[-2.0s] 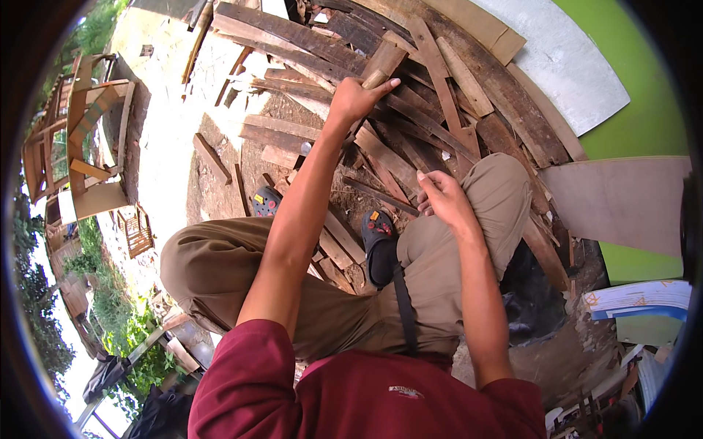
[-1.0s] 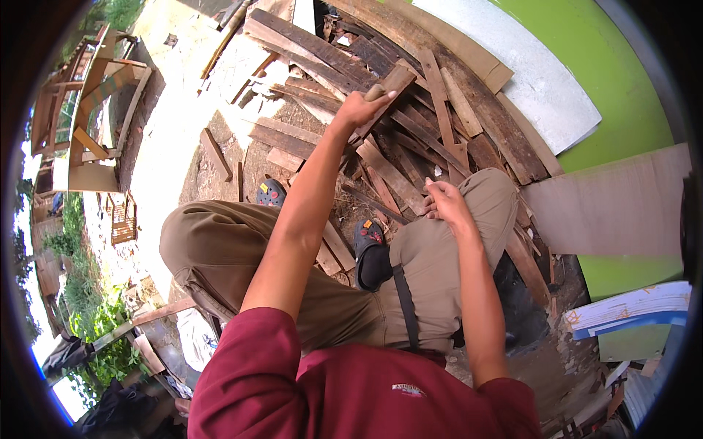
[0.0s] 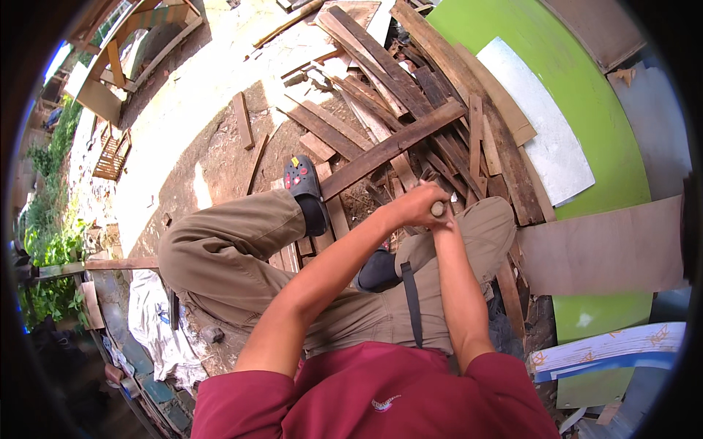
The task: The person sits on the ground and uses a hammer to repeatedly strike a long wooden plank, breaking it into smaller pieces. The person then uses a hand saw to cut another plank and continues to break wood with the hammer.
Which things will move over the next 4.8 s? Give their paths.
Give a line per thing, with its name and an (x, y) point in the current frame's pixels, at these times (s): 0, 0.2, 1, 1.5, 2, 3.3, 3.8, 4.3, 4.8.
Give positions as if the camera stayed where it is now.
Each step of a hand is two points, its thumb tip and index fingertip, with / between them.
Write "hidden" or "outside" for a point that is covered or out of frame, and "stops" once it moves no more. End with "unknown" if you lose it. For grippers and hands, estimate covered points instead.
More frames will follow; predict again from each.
claw hammer with wooden handle: (435, 206) (419, 209) (422, 150) (405, 137) (402, 117) (386, 109) (380, 123) (443, 184) (423, 215)
left hand: (449, 223)/(439, 206) (424, 229)/(420, 210) (369, 106)/(356, 80) (385, 98)/(363, 77) (392, 100)/(370, 75) (376, 93)/(359, 71) (399, 81)/(382, 55) (395, 89)/(368, 68) (383, 124)/(375, 109)
right hand: (427, 180)/(410, 181) (420, 186)/(411, 186) (422, 154)/(430, 174) (404, 144)/(422, 160) (404, 125)/(422, 142) (389, 117)/(410, 138) (384, 135)/(409, 148) (446, 190)/(452, 214) (411, 222)/(416, 235)

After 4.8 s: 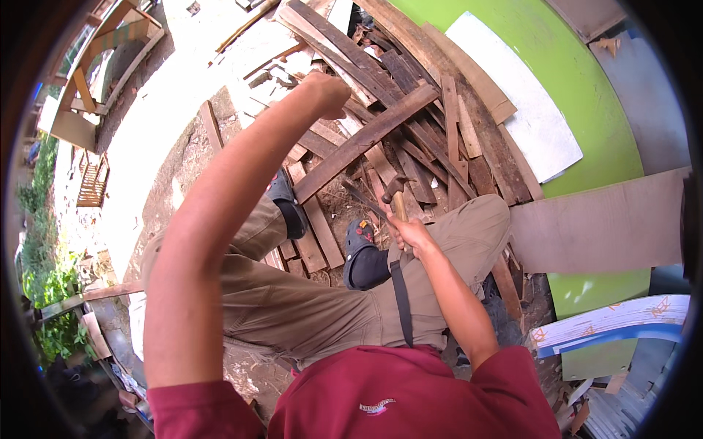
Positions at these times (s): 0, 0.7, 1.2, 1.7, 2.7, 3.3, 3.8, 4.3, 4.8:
claw hammer with wooden handle: (399, 206) (408, 195) (414, 187) (413, 193) (408, 189) (381, 191) (378, 143) (378, 131) (380, 135)
long dark brown wooden plank: (357, 145) (363, 133) (361, 136) (349, 151) (349, 151) (349, 151) (349, 151) (349, 151) (348, 159)
left hand: (340, 119)/(330, 105) (353, 149)/(343, 152) (350, 152)/(347, 154) (361, 153)/(352, 164) (361, 151)/(380, 160) (367, 173)/(372, 184) (372, 161)/(385, 174) (374, 158)/(395, 170) (336, 158)/(330, 161)
right hand: (387, 215)/(394, 228) (393, 197)/(396, 216) (398, 189)/(401, 208) (397, 196)/(402, 214) (395, 187)/(400, 206) (374, 185)/(373, 188) (367, 147)/(383, 140) (360, 113)/(368, 119) (359, 107)/(368, 117)

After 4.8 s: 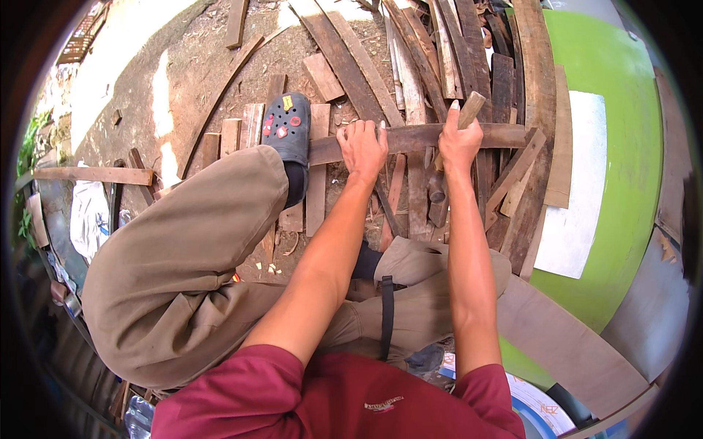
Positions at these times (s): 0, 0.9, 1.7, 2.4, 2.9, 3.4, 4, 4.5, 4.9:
claw hammer with wooden handle: (450, 148) (457, 160) (432, 222) (434, 213) (429, 210) (424, 214) (445, 236) (453, 174) (457, 167)
long dark brown wooden plank: (395, 139) (399, 142) (418, 130) (421, 127) (422, 129) (421, 119) (414, 132) (411, 141) (412, 143)
left hand: (382, 128)/(373, 125) (383, 131)/(375, 131) (420, 149)/(418, 117) (412, 142)/(417, 135) (412, 138)/(416, 122) (378, 143)/(388, 113) (390, 150)/(388, 121) (398, 156)/(391, 141) (399, 155)/(392, 141)
right hand: (453, 104)/(451, 118) (454, 113)/(455, 125) (428, 206)/(425, 205) (436, 194)/(425, 199) (427, 192)/(423, 192) (431, 204)/(428, 194) (424, 249)/(424, 249) (441, 196)/(453, 200) (443, 190)/(457, 187)

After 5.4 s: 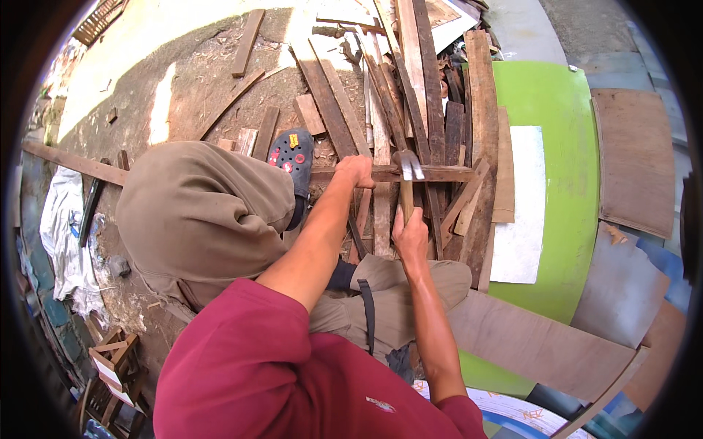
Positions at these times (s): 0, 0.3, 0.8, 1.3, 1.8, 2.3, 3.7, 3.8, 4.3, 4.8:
claw hammer with wooden handle: (406, 195) (414, 190) (432, 177) (431, 163) (438, 156) (449, 149) (419, 156) (428, 151) (422, 230) (413, 222)
left hand: (369, 185)/(362, 173) (365, 183)/(358, 172) (365, 184)/(359, 172) (366, 184)/(359, 173) (364, 183)/(358, 174) (367, 186)/(361, 176) (366, 188)/(364, 168) (367, 189)/(364, 168) (364, 196)/(365, 174) (361, 199)/(368, 171)
right hand: (399, 212)/(408, 213) (402, 207)/(410, 205) (417, 191)/(418, 201) (429, 172)/(432, 191) (438, 166)/(439, 184) (443, 163)/(443, 179) (421, 167)/(439, 183) (427, 163)/(439, 181) (409, 247)/(407, 251) (398, 228)/(397, 235)

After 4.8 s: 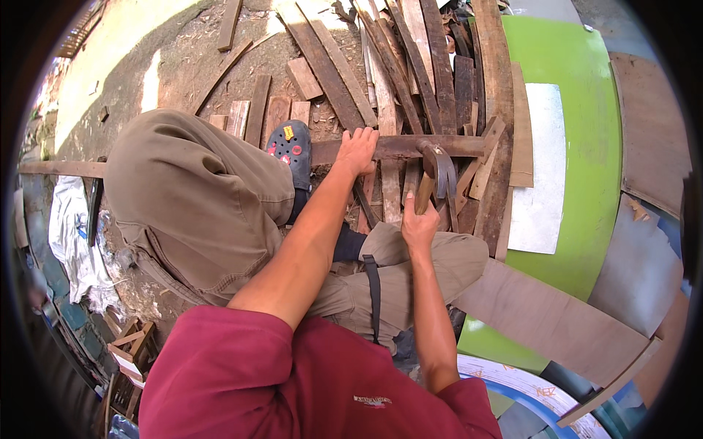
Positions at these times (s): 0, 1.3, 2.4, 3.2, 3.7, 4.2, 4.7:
claw hammer with wooden handle: (425, 189) (418, 172) (426, 183) (414, 207) (428, 204) (432, 266) (410, 259)
long dark brown wooden plank: (384, 147) (383, 150) (391, 149) (390, 148) (392, 141) (397, 135) (395, 153)
left hand: (368, 164)/(374, 133) (373, 159)/(380, 131) (370, 153)/(377, 128) (366, 162)/(377, 134) (355, 153)/(365, 131) (355, 142)/(355, 122) (366, 151)/(354, 132)
right hand: (408, 195)/(408, 203) (420, 190)/(429, 190) (421, 189)/(429, 189) (412, 219)/(421, 218) (415, 218)/(417, 220) (414, 267)/(411, 277) (402, 259)/(400, 268)

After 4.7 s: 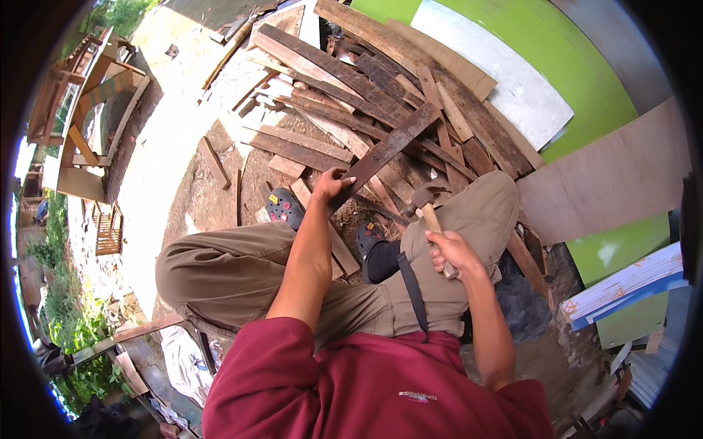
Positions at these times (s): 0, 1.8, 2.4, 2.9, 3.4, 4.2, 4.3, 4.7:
claw hammer with wooden handle: (434, 227) (367, 152) (388, 152) (376, 156) (395, 153) (369, 159) (372, 154) (373, 168)
long dark brown wooden plank: (371, 162) (365, 155) (339, 176) stops
left hand: (356, 178)/(344, 173) (342, 163)/(343, 158) (393, 138)/(393, 151) (376, 150)/(380, 160) (401, 129)/(402, 146) (372, 148)/(382, 162) (376, 140)/(384, 156) (367, 150)/(378, 166)
right hand: (426, 232)/(432, 241) (393, 112)/(391, 134) (417, 100)/(419, 121) (383, 110)/(381, 133) (431, 99)/(423, 121) (375, 119)/(375, 149) (383, 108)/(383, 135) (389, 119)/(379, 144)

